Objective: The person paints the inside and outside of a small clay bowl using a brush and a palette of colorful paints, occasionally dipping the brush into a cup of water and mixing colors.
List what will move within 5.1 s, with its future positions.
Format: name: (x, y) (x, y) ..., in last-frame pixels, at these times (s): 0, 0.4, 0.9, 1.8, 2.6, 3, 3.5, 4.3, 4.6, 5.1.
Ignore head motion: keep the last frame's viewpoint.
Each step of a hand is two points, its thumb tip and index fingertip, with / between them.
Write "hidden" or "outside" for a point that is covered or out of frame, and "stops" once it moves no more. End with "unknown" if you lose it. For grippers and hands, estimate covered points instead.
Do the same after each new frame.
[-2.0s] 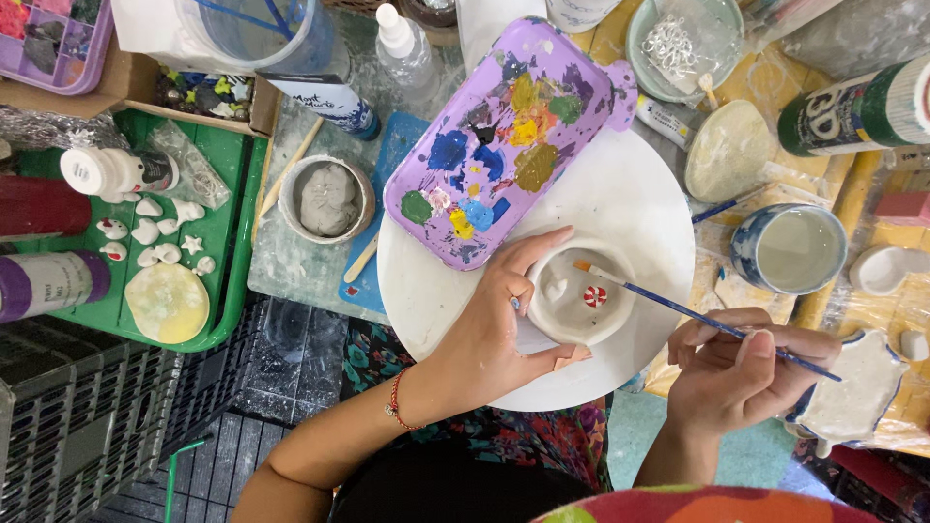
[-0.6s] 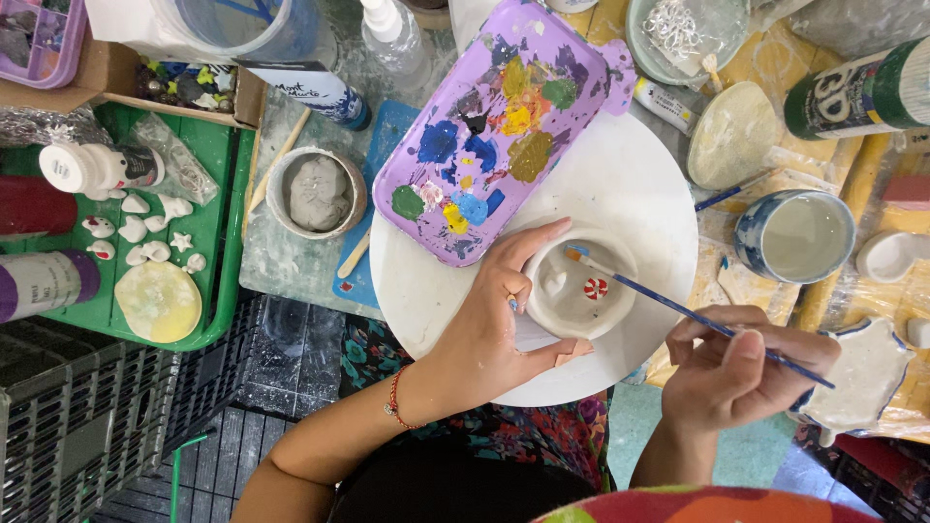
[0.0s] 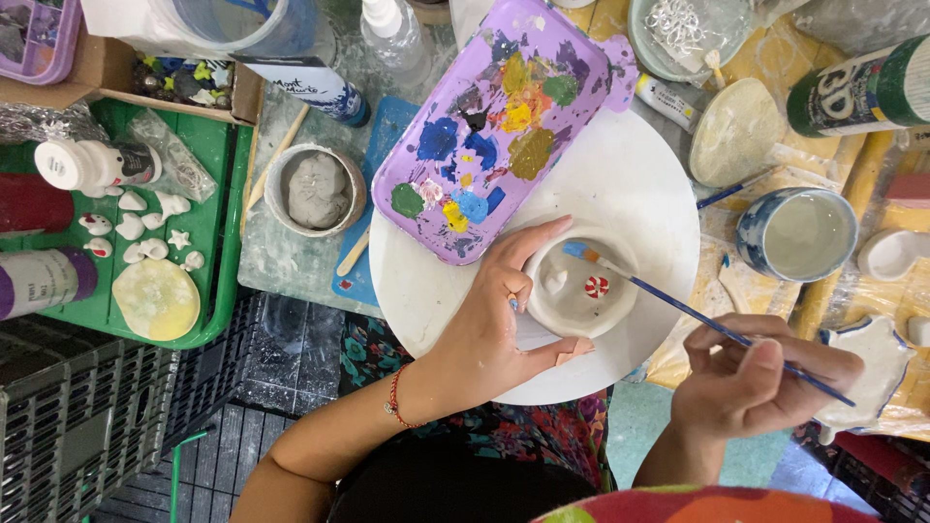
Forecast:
blue-handled flat paintbrush: (718, 328) (719, 332) (722, 325) (727, 328) (726, 331) (706, 328) (709, 345) (699, 339) (701, 334) (734, 341)
right hand: (780, 342)/(779, 341) (777, 343)/(781, 340) (780, 337)/(785, 337) (783, 339)/(785, 340) (777, 343)/(789, 339) (760, 347)/(772, 343) (758, 361)/(769, 353) (750, 351)/(765, 349) (757, 348)/(768, 345) (783, 352)/(798, 345)

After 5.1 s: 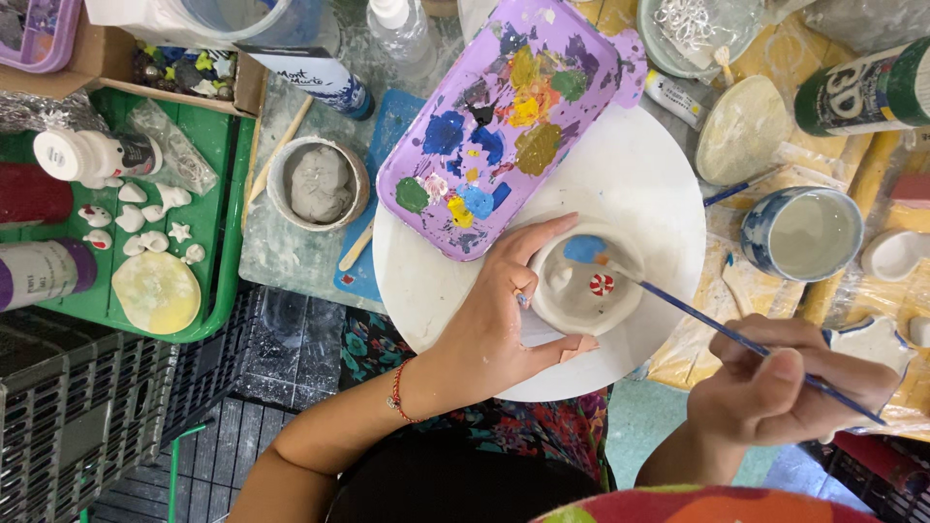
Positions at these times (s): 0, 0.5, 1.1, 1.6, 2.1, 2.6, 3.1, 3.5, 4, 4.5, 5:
blue-handled flat paintbrush: (738, 340) (730, 342) (727, 339) (738, 340) (703, 321) (741, 333) (713, 322) (768, 342) (769, 341) (759, 352) (763, 352)
thin yellow paintbrush: (519, 296) (518, 294) (518, 295) (517, 294) (516, 292) (515, 292) (516, 292) (522, 300) (563, 304) (579, 310) (576, 312)
left hand: (592, 349)/(537, 285) (592, 349)/(536, 283) (594, 349)/(536, 285) (594, 349)/(536, 284) (593, 347)/(533, 287) (595, 349)/(537, 284) (595, 349)/(538, 286) (601, 368)/(539, 291) (562, 314)/(544, 316) (567, 319)/(561, 304) (566, 323)/(560, 306)
right hand: (789, 351)/(803, 344) (776, 354)/(797, 354) (777, 346)/(790, 340) (792, 353)/(802, 347) (762, 339)/(771, 333) (797, 340)/(801, 341) (773, 335)/(783, 331) (834, 347)/(832, 345) (848, 358)/(816, 354) (763, 344)/(844, 359) (772, 349)/(859, 364)

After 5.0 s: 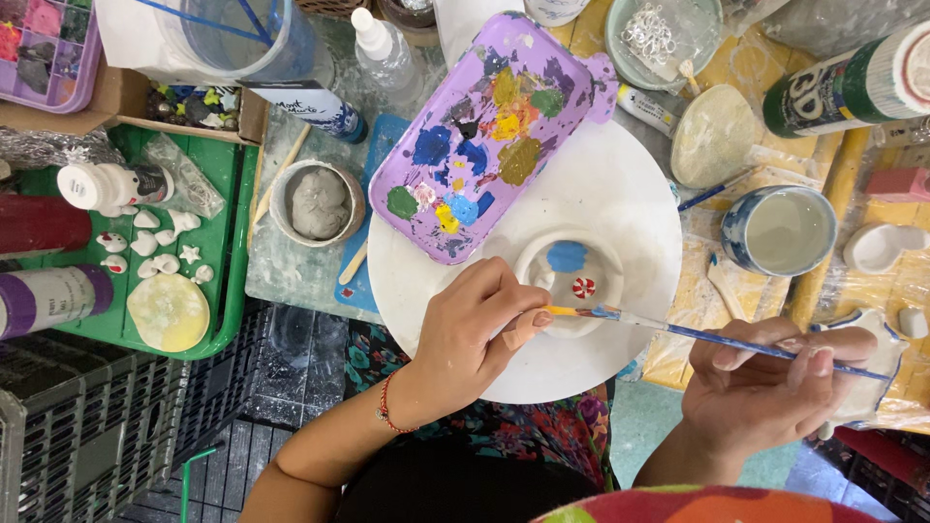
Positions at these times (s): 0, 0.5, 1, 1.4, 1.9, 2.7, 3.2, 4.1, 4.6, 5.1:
blue-handled flat paintbrush: (743, 344) (762, 359) (756, 358) (769, 360) (701, 329) (701, 328) (730, 324) (696, 308) (726, 312) (711, 301)
thin yellow paintbrush: (558, 311) (550, 304) (558, 309) (553, 312) (507, 301) (515, 302) stops
left hand: (549, 322)/(543, 306) (545, 321)/(543, 299) (555, 331)/(550, 306) (546, 330)/(543, 312) (558, 340)/(506, 303) (574, 355)/(517, 300) stops
right hand: (752, 342)/(829, 349) (790, 353)/(862, 366) (770, 346)/(825, 366) (771, 357)/(862, 370) (740, 333)/(745, 332) (721, 326)/(738, 326) (758, 318)/(770, 319) (733, 302)/(744, 310) (755, 301)/(767, 304) (746, 294)/(755, 300)

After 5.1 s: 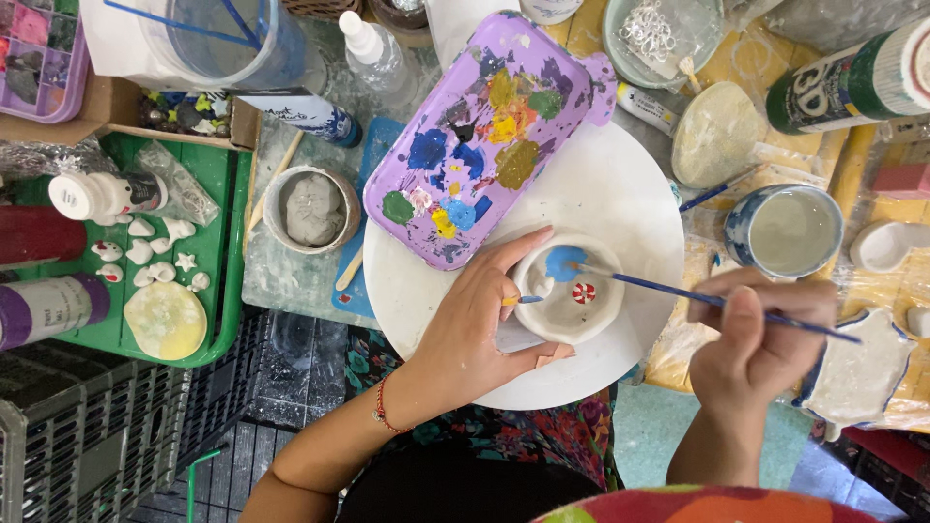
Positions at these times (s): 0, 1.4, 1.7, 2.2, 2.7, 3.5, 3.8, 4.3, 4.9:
blue-handled flat paintbrush: (713, 302) (688, 343) (676, 337) (682, 346) (701, 368) (690, 327) (675, 335) (715, 380) (707, 373)
right hand: (749, 294)/(759, 301) (719, 350)/(735, 347) (695, 341)/(720, 341) (704, 348)/(723, 357) (728, 379)/(754, 381) (701, 329)/(730, 334) (683, 336)/(717, 342) (748, 384)/(764, 383) (737, 369)/(760, 372)

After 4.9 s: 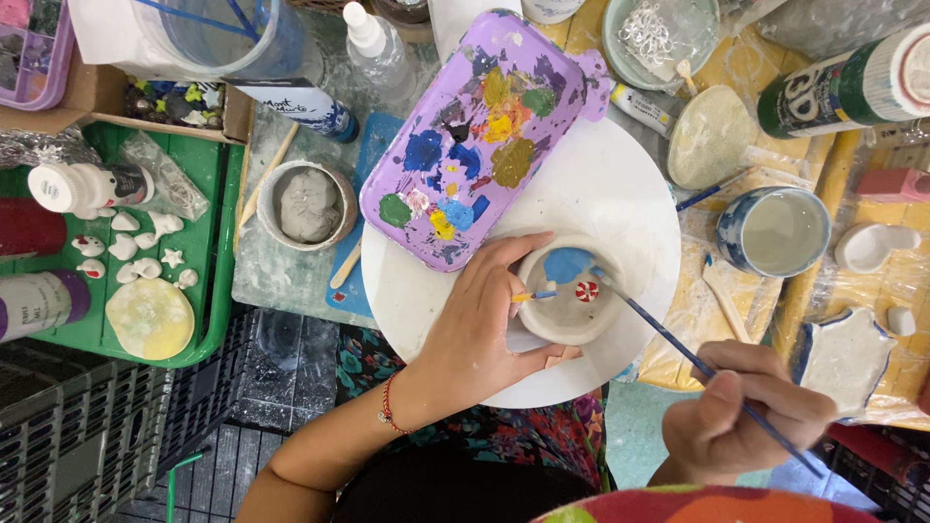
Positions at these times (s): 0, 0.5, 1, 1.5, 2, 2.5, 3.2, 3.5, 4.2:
blue-handled flat paintbrush: (708, 372) (698, 324) (728, 369) (728, 368) (754, 355) (770, 358) (765, 330) (770, 335) (773, 342)
thin yellow paintbrush: (525, 296) (527, 297) (524, 296) (523, 299) (538, 255) (639, 229) (631, 306) (631, 304) (610, 289)
left hand: (576, 358)/(524, 293) (577, 358)/(526, 294) (578, 357)/(523, 295) (577, 360)/(523, 298) (534, 293)/(509, 282) (616, 265)/(634, 228) (624, 321)/(622, 330) (625, 316)/(623, 328) (611, 311)/(621, 284)
right hand: (739, 368)/(759, 371) (738, 324)/(741, 337) (760, 372)/(768, 376) (778, 371)/(783, 368) (838, 381)/(803, 377) (846, 395)/(804, 382) (850, 346)/(799, 350) (861, 353)/(808, 352) (867, 372)/(817, 364)

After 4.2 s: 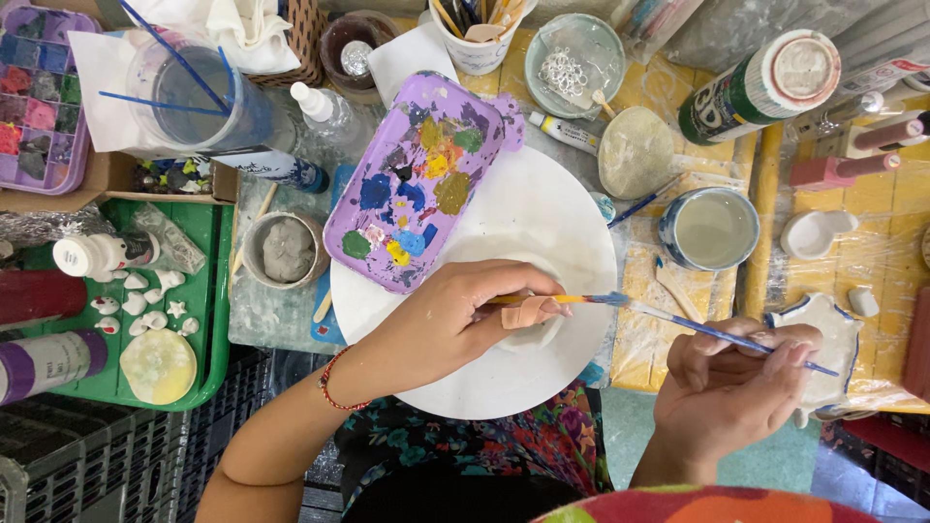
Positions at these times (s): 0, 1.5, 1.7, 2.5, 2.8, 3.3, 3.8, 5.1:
blue-handled flat paintbrush: (724, 336) (734, 342) (727, 344) (713, 322) (581, 282) (531, 230) (527, 231) (652, 339)
thin yellow paintbrush: (552, 299) (551, 180) (550, 178) (485, 185) stops
small clay bowl with peppermint decoration: (522, 302) (522, 302) (522, 302) (522, 302) (520, 313) (507, 310) (507, 313) (506, 326)
left hand: (545, 316)/(555, 293) (540, 198)/(538, 186) (543, 202)/(546, 167) (510, 393)/(471, 299) (517, 387)/(470, 332) (507, 372)/(460, 320) (510, 374)/(459, 321) (522, 393)/(455, 335)
right hand: (809, 352)/(766, 351) (818, 367)/(757, 361) (802, 370)/(759, 362) (794, 345)/(762, 336) (606, 288)/(619, 271) (542, 222)/(547, 219) (538, 221)/(541, 217) (667, 332)/(658, 317)

